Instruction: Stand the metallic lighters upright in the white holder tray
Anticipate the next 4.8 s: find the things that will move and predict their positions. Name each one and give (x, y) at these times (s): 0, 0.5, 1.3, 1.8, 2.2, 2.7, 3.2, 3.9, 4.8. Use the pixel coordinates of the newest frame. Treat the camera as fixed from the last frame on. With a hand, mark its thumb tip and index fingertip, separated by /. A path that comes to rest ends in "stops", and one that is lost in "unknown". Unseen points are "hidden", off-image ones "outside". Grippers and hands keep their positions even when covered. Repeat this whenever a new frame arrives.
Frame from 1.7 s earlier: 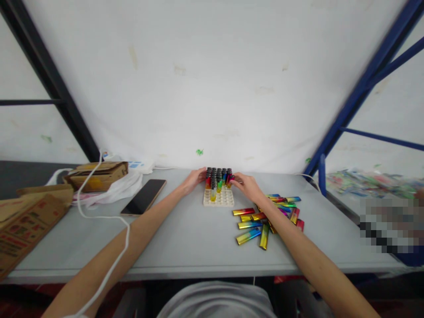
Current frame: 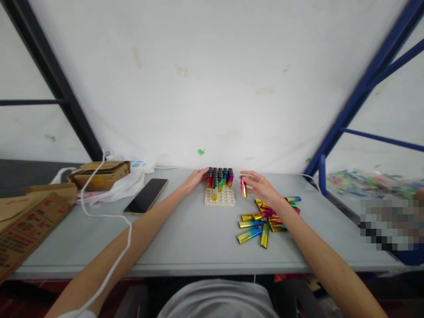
red and gold metallic lighter: (244, 187) (244, 185) (242, 183) (213, 181) (209, 184) stops
green and gold metallic lighter: (250, 190) (250, 190) (250, 190) (250, 190) (250, 190) (250, 190) (250, 190) (249, 178) (241, 184)
right hand: (244, 179)/(241, 174) (240, 177)/(238, 180) (235, 181)/(238, 189) (212, 174)/(215, 176) (209, 181)/(211, 178) (209, 181)/(210, 181) (237, 174)/(236, 175) (250, 181)/(251, 179) (231, 179)/(240, 190)

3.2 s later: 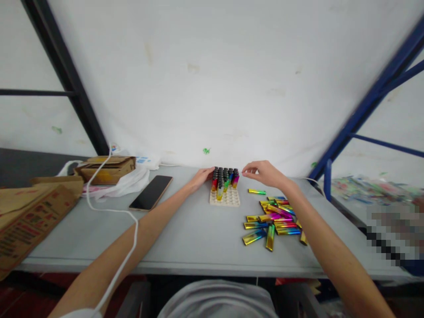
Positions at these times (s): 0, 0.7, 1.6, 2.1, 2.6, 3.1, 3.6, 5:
green and gold metallic lighter: (256, 192) (255, 180) (248, 185) (242, 183) (234, 185) (229, 186) stops
right hand: (243, 174)/(242, 176) (256, 183)/(256, 180) (238, 180)/(246, 191) (236, 181)/(237, 189) (230, 185)/(234, 192) (227, 189)/(230, 190) (276, 196)/(274, 194) (244, 177)/(240, 182)

